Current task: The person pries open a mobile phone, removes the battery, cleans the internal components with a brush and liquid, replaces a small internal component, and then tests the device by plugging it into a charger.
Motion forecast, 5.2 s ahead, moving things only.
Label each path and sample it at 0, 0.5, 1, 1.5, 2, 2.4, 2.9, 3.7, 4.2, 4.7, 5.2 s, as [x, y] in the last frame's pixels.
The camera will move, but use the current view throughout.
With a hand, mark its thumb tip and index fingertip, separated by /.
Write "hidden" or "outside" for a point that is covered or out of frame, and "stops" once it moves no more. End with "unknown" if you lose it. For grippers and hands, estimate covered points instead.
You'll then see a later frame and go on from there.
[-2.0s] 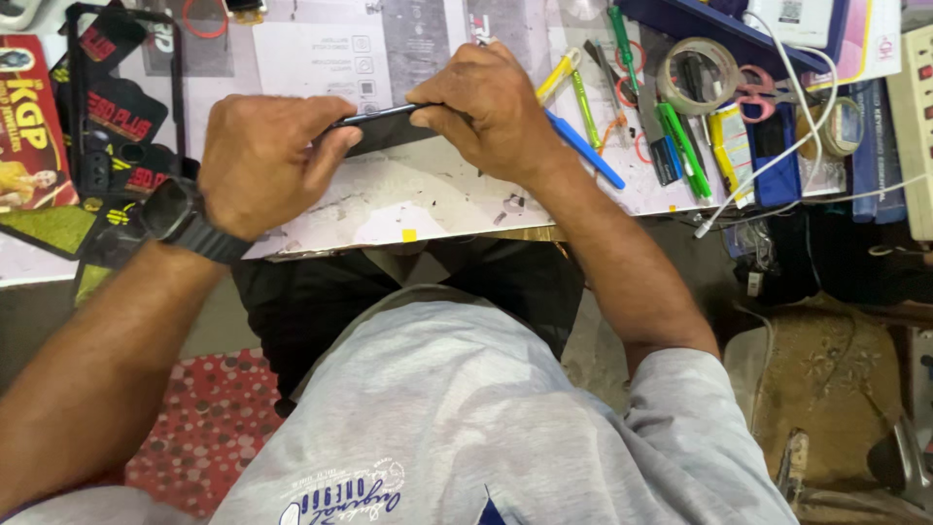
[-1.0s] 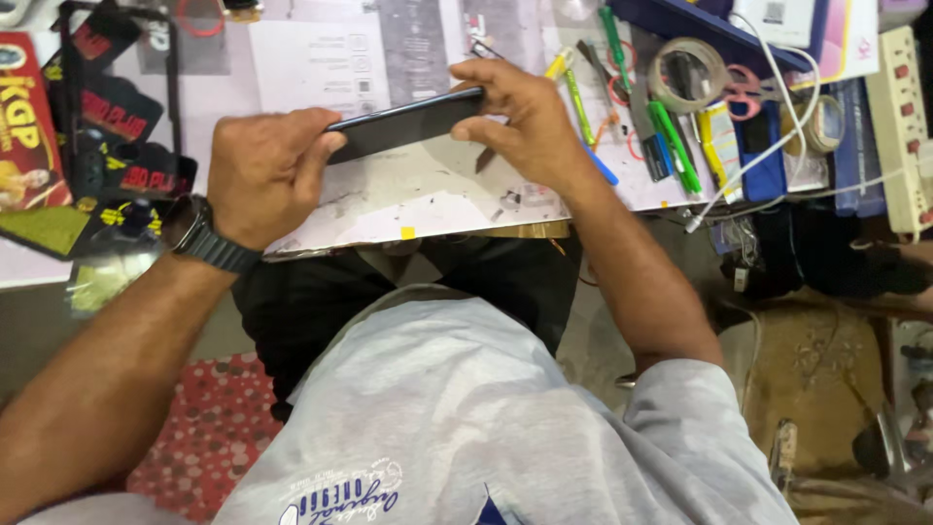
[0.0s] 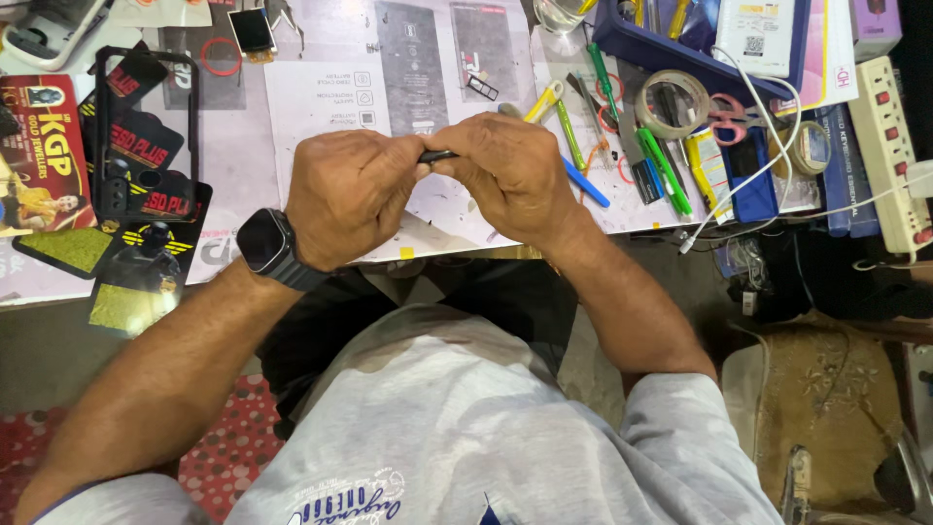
black smartphone: [434, 157] [432, 159] [419, 158] [396, 162] [353, 182] [341, 198] [336, 200] [378, 182] [421, 176] stops
left hand: [426, 167]/[420, 150] [418, 169]/[421, 141] [402, 158]/[393, 123] [373, 160]/[368, 138] [334, 192]/[323, 166] [331, 207]/[324, 187] [333, 206]/[325, 189] [336, 207]/[324, 190] [416, 179]/[406, 166] [416, 177]/[400, 184] [413, 172]/[403, 163]
right hand: [434, 168]/[433, 137] [432, 168]/[435, 137] [435, 176]/[440, 139] [410, 186]/[424, 139] [382, 183]/[373, 161] [359, 202]/[358, 180] [346, 198]/[349, 184] [418, 185]/[415, 153] [439, 178]/[434, 155] [435, 176]/[436, 156] [444, 180]/[439, 152]

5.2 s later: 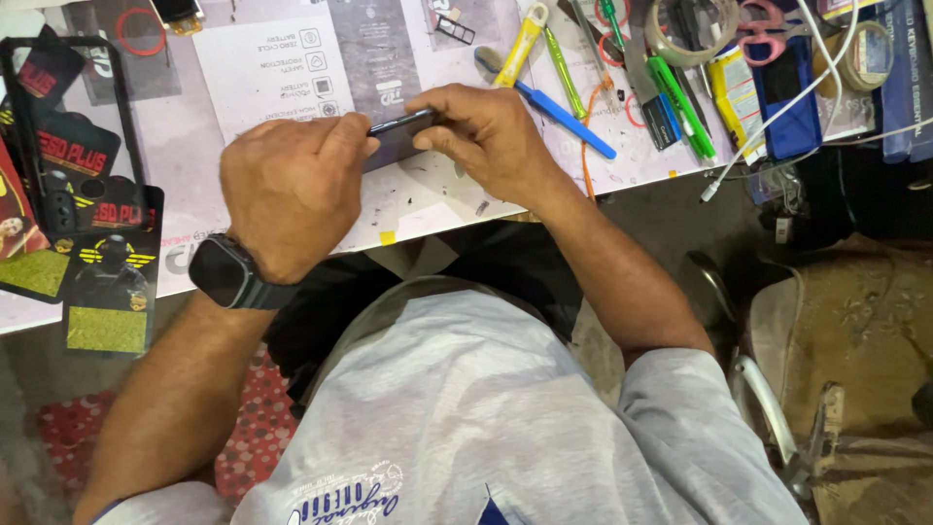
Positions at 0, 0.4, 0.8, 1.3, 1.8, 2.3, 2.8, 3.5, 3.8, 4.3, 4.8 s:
black smartphone: [391, 139] [380, 142] [343, 149] [303, 142] [307, 137] [334, 126] [338, 140] [371, 133] [388, 146] [381, 128] [397, 147]
blue toothbrush: [551, 106] [551, 106] [551, 106] [551, 106] [551, 106] [551, 106] [551, 106] [545, 96] [560, 84] [606, 39] [635, 110]
yellow-handled knife: [512, 66] [512, 66] [512, 66] [512, 66] [512, 66] [512, 66] [512, 66] [512, 66] [520, 108] [514, 83] [514, 83]
left hand: [374, 138]/[360, 128] [343, 136]/[334, 122] [305, 123]/[297, 99] [246, 108]/[277, 93] [249, 91]/[275, 75] [319, 115]/[329, 111] [339, 137]/[327, 104] [350, 118]/[359, 97] [371, 121]/[357, 115] [362, 101]/[315, 71] [383, 115]/[339, 79]
right hand: [419, 141]/[409, 108] [411, 137]/[410, 119] [371, 171]/[379, 115] [351, 172]/[361, 142] [354, 172]/[355, 133] [406, 110]/[386, 97] [406, 162]/[393, 140] [549, 109]/[566, 97] [585, 79]/[579, 75] [570, 91]/[593, 65] outside

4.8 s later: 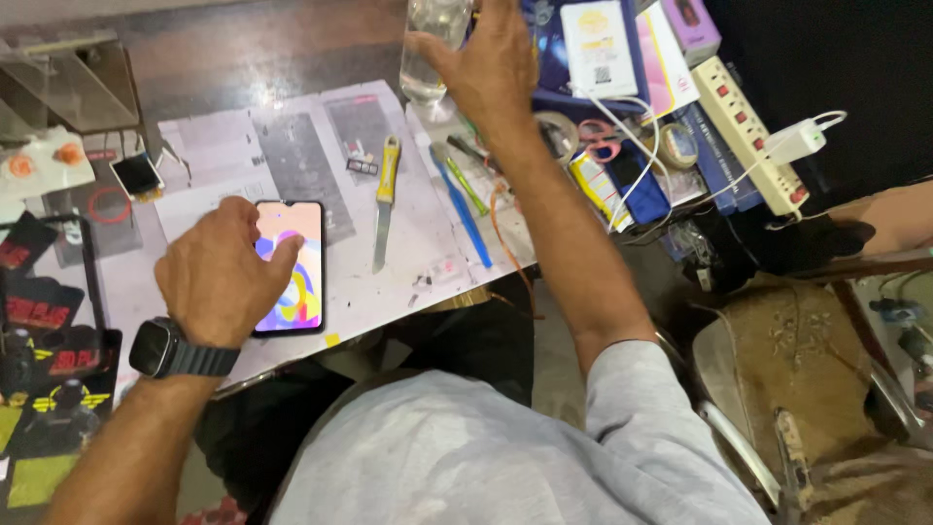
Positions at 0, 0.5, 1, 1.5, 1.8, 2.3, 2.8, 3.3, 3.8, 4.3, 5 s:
black smartphone: [289, 267] [216, 254] stops
blue toothbrush: [462, 209] [462, 209] [462, 209] [462, 209] [462, 209] [462, 209] [434, 168] [181, 262] [115, 267] [123, 256] [128, 252]
clear spray bottle: [434, 44] [370, 93] [346, 207] [327, 218] [315, 212] [216, 221] [126, 210] [116, 256] [118, 254] [122, 248] [131, 230]
left hand: [295, 242]/[254, 223] [319, 228]/[260, 162] [346, 317]/[325, 217] [367, 289]/[289, 228] [364, 296]/[294, 222] [290, 305]/[251, 237] [218, 248]/[82, 217] outside/[85, 186] [26, 200]/[92, 202] outside/[96, 184] [179, 256]/[86, 168]
right hand: [419, 41]/outside [368, 108]/[376, 25] [364, 251]/[297, 133] [329, 281]/[297, 162] [313, 298]/[282, 139] [280, 271]/[258, 157] [437, 187]/[460, 180] [247, 296]/[215, 249] [190, 307]/[164, 240] [196, 297]/[170, 233] [185, 260]/[145, 206]

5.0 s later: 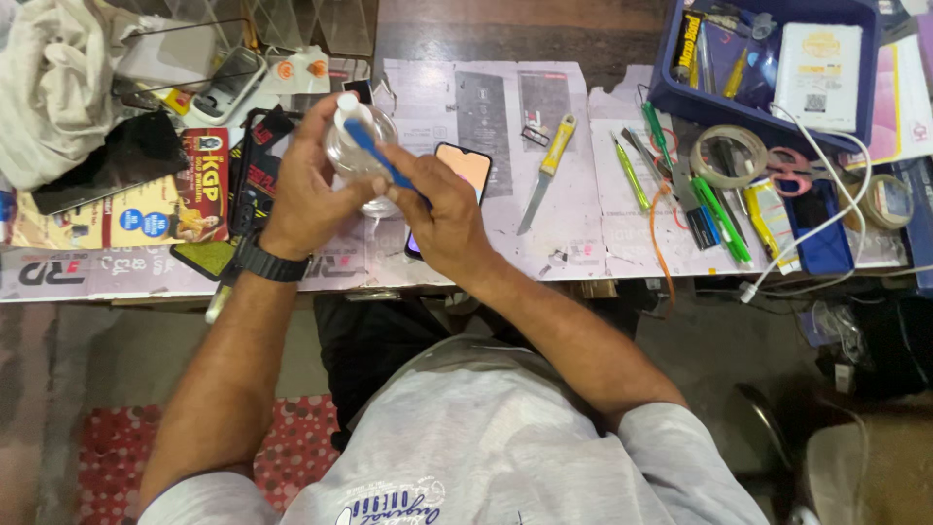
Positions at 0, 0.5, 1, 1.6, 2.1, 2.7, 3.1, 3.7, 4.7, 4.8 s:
black smartphone: [459, 181] [459, 181] [444, 202] [437, 172] [437, 167] [423, 167] [424, 176] [422, 163] [439, 161] [437, 160]
blue toothbrush: [385, 160] [563, 113] [536, 132] [505, 154] [505, 133] [508, 140] [479, 133] [494, 140] [496, 137] [503, 142]
clear spray bottle: [360, 153] [525, 98] [574, 103] [591, 87] stops
left hand: [387, 183]/[352, 98] [503, 148]/[481, 69] [463, 210]/[408, 161] [442, 156]/[456, 145] [431, 121]/[477, 145] [392, 104]/[478, 147] [400, 105]/[486, 164] [404, 106]/[485, 154] stops
right hand: [391, 187]/[388, 135] [491, 132]/[549, 71] [603, 92]/[623, 75] [513, 182]/[511, 144] [521, 158]/[509, 121] [527, 163]/[510, 127] [520, 151]/[488, 120] [523, 165]/[505, 132] [523, 166]/[508, 131] [526, 170]/[514, 136]

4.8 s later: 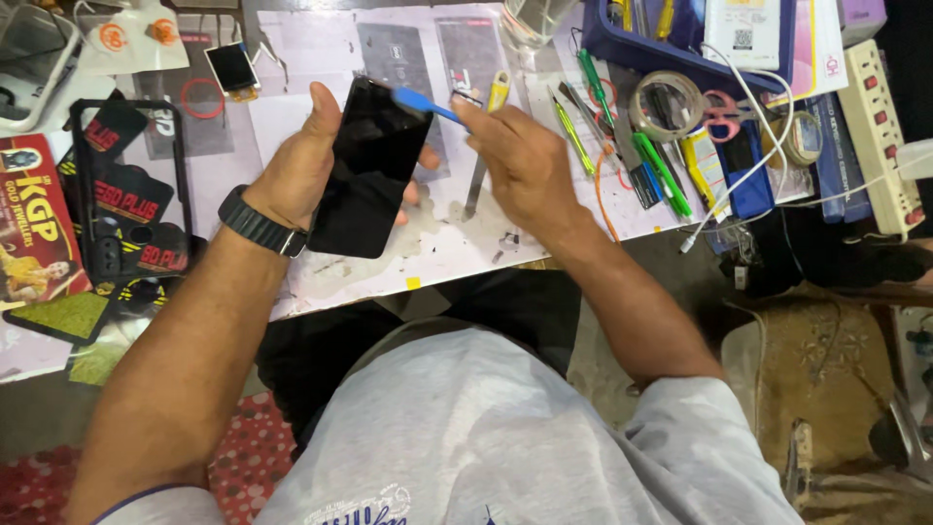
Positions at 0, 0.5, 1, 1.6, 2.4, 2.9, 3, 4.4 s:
black smartphone: [370, 168] [364, 165] [364, 173] [384, 171] [364, 175] [363, 174] [366, 171] [352, 218]
blue toothbrush: [445, 112] [470, 122] [447, 119] [445, 110] [383, 190] [374, 197] [356, 245] [387, 251]
left hand: [314, 83]/[421, 122] [307, 90]/[415, 116] [317, 98]/[415, 127] [330, 85]/[431, 121] [298, 93]/[409, 158] [354, 107]/[405, 156] [353, 105]/[402, 147] [346, 235]/[334, 215]
right hand: [474, 141]/[458, 104] [490, 145]/[472, 103] [474, 145]/[455, 102] [478, 134]/[460, 93] [425, 185]/[378, 170] [401, 195]/[369, 183] [395, 238]/[354, 234] [376, 229]/[364, 204]

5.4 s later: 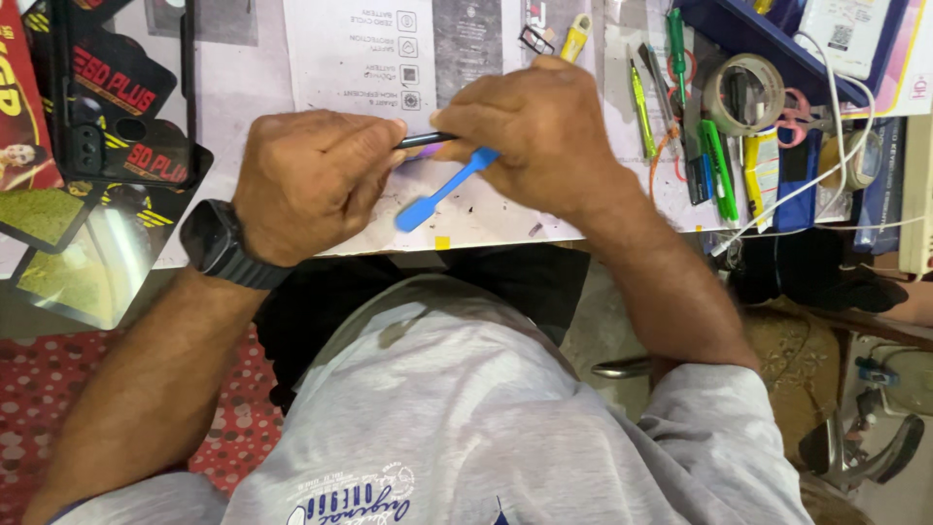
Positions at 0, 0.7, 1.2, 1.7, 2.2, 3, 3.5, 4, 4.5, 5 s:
black smartphone: [423, 141] [450, 145] [450, 17] outside outside [411, 96] [421, 55] [413, 66] [406, 57] [404, 47]
blue toothbrush: [456, 179] [546, 121] [541, 93] [540, 195] [548, 194] [577, 217] [593, 89] [536, 142] [493, 183] [502, 178]
left hand: [395, 156]/[395, 133] [393, 148]/[389, 131] [415, 46]/[426, 18] [378, 21]/[413, 20] [374, 20]/[420, 24] [416, 131]/[402, 88] [387, 69]/outside outside outside outside
right hand: [437, 157]/[450, 122] [501, 128]/[506, 105] [458, 112]/[504, 80] [450, 153]/[499, 110] [462, 146]/[503, 115] [492, 153]/[529, 133] [493, 106]/[502, 84] [490, 174]/[530, 102] [521, 210]/[523, 178] [528, 203]/[530, 173]

